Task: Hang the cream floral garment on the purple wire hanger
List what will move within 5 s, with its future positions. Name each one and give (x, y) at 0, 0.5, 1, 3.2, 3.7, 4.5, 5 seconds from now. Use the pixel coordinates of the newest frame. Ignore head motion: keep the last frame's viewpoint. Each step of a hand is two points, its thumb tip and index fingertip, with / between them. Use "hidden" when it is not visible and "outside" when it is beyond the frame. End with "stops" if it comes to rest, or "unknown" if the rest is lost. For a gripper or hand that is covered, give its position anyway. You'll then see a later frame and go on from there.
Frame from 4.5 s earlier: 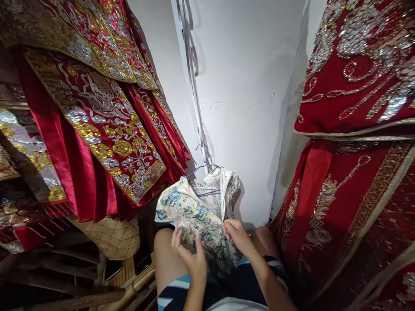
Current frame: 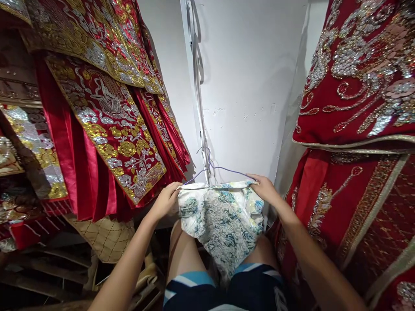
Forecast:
cream floral garment: (222, 220) (218, 220) (214, 220) (195, 228) (193, 224) (205, 220) (202, 217)
purple wire hanger: (211, 173) (211, 173) (211, 173) hidden hidden (200, 171) (200, 171)

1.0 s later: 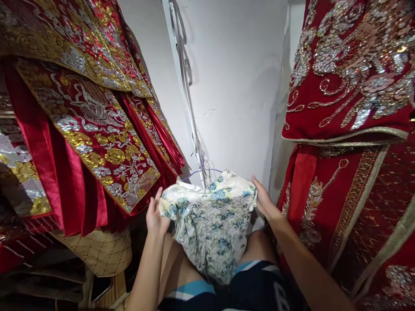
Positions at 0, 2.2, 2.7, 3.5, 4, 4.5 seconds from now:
cream floral garment: (211, 223) (193, 233) (190, 229) (202, 224) (199, 221) (201, 218)
purple wire hanger: (204, 171) hidden hidden (191, 176) stops
right hand: (246, 176)/(242, 178) (209, 235)/(215, 245) (210, 240)/(215, 247) (209, 242)/(214, 252) (206, 204)/(208, 210) (201, 190)/(201, 194)

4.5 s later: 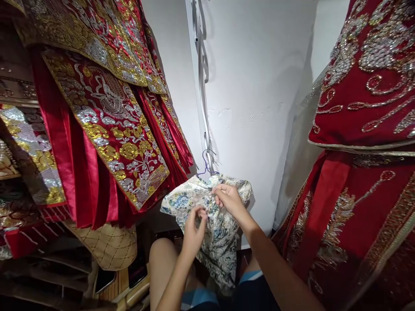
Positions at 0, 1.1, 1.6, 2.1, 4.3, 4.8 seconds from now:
cream floral garment: (211, 220) (220, 236) (226, 252) (215, 236) (215, 222) (192, 260)
purple wire hanger: (209, 171) (209, 171) (209, 171) (209, 171) (185, 176) (200, 178)
left hand: (205, 216)/(205, 209) (198, 216)/(199, 217) (227, 221)/(228, 214) (192, 239)/(185, 247) (175, 187)/(178, 188) unknown
right hand: (213, 191)/(212, 195) (226, 241)/(229, 249) (228, 228)/(220, 226) (233, 197)/(225, 189) (244, 203)/(226, 202) (254, 211)/(248, 210)

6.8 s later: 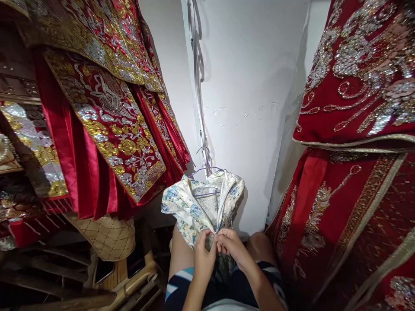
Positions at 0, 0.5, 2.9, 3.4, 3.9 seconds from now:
cream floral garment: (204, 214) (203, 215) (223, 215) (221, 219) (216, 225)
left hand: (212, 238)/(211, 235) (214, 242)/(213, 249) (202, 205)/(202, 207) (216, 200)/(218, 192) (196, 235)/(192, 237)
right hand: (216, 235)/(218, 241) (214, 241)/(218, 249) (222, 227)/(225, 238) (222, 207)/(210, 215) (240, 211)/(236, 215)

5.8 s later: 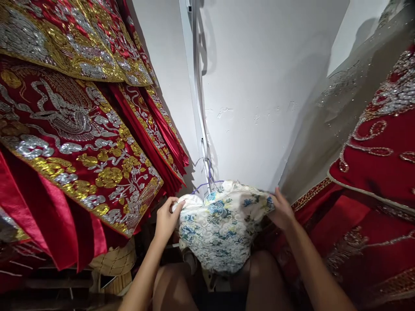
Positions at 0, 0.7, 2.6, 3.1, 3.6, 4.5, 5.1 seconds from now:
cream floral garment: (220, 225) (209, 217) (191, 221) (196, 229) (193, 223) (205, 216) (205, 214)
purple wire hanger: (210, 183) (210, 183) hidden hidden (202, 174) stops
left hand: (184, 203)/(181, 203) (172, 179)/(170, 178) unknown
right hand: (264, 189)/(251, 193) (256, 185)/(249, 187) (256, 274)/(228, 266) (226, 244)/(232, 252) (211, 251)/(219, 263) (211, 185)/(211, 192) (209, 192)/(210, 199)

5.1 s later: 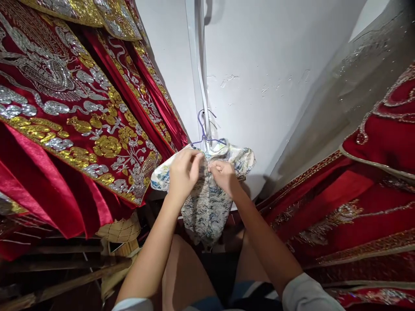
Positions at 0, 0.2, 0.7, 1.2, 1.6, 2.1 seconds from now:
cream floral garment: (206, 188) (201, 183) (225, 194) (230, 213) (237, 229) (205, 201)
left hand: (197, 155)/(198, 155) (148, 161)/(151, 164) (217, 200)/(216, 204) (226, 204)/(229, 204) (219, 231)/(217, 235) (167, 189)/(173, 183)
right hand: (210, 168)/(210, 175) (210, 189)/(212, 196) (227, 213)/(231, 219) (230, 201)/(228, 204) (246, 211)/(244, 203) (220, 166)/(230, 171)

